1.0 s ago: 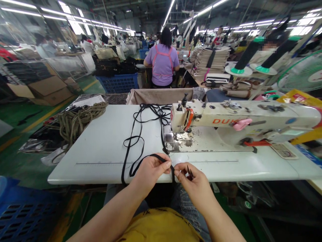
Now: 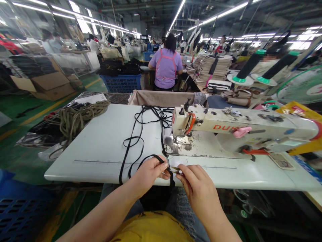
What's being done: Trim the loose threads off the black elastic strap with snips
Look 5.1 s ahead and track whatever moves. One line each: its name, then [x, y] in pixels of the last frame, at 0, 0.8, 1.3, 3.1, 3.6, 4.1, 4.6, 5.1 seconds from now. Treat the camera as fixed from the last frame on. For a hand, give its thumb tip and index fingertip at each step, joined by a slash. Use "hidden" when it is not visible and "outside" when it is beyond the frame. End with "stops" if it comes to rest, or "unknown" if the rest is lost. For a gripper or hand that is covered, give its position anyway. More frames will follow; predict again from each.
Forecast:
black elastic strap: [156, 157] [156, 157] [157, 158] hidden hidden [143, 135] [156, 141] [158, 145]
metal thread snips: [177, 170] [180, 178] [177, 188] hidden hidden hidden [174, 172] [179, 179]

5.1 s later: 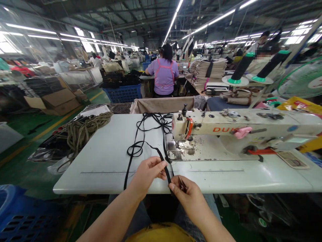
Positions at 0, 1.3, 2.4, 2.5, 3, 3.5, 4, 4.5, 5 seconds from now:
black elastic strap: [159, 152] [163, 159] [155, 158] [155, 158] [156, 155] [156, 156] [159, 150] [155, 154] [155, 149]
metal thread snips: [183, 186] [187, 179] [189, 180] [185, 181] [182, 183] [183, 163] [176, 175] [179, 166] [190, 175]
left hand: [167, 159]/[167, 165] [174, 167]/[171, 176] [152, 148]/[150, 157] [155, 149]/[153, 157] [162, 155]/[158, 163] [173, 162]/[171, 168] [170, 159]/[164, 166] [164, 154]/[162, 158] [163, 147]/[161, 152]
right hand: [170, 182]/[174, 190] [180, 174]/[178, 180] [178, 177]/[180, 182] [177, 181]/[177, 187] [172, 181]/[170, 191] [172, 163]/[170, 166] [166, 171]/[163, 174] [167, 165]/[166, 170] [175, 172]/[174, 177]

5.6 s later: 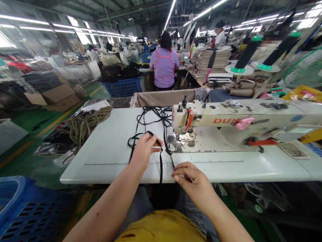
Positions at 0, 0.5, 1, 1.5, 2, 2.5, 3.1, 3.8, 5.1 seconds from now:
black elastic strap: [156, 140] [153, 144] [155, 146] [158, 145] [160, 146] [159, 147] [160, 146] [163, 147] [157, 148]
metal thread snips: [187, 177] [183, 168] [184, 178] [186, 180] [186, 177] [176, 169] [173, 169] [187, 175] [179, 162]
left hand: [160, 134]/[158, 140] [161, 143]/[161, 149] [159, 143]/[160, 148] [167, 153]/[165, 155] [166, 154]/[166, 157] [164, 155]/[164, 159] [166, 156]/[165, 160] [167, 156]/[168, 159] [164, 151]/[166, 160]
right hand: [174, 174]/[173, 177] [168, 167]/[168, 174] [173, 173]/[175, 180] [174, 174]/[175, 185] [175, 172]/[171, 173] [177, 170]/[173, 164] [177, 171]/[172, 165] [173, 173]/[172, 166] [172, 164]/[172, 167]

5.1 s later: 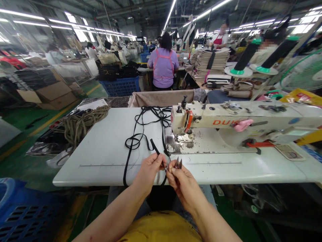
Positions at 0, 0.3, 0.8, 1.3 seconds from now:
black elastic strap: [155, 149] [148, 145] [151, 147] [151, 147]
metal thread snips: [178, 165] [177, 167] [177, 162] [173, 186]
left hand: [162, 153]/[164, 162] [154, 145]/[156, 152] [161, 148]/[161, 155] [150, 128]/[152, 134]
right hand: [171, 167]/[171, 169] [169, 169]/[169, 171] [169, 161]/[171, 162] [165, 184]/[162, 193]

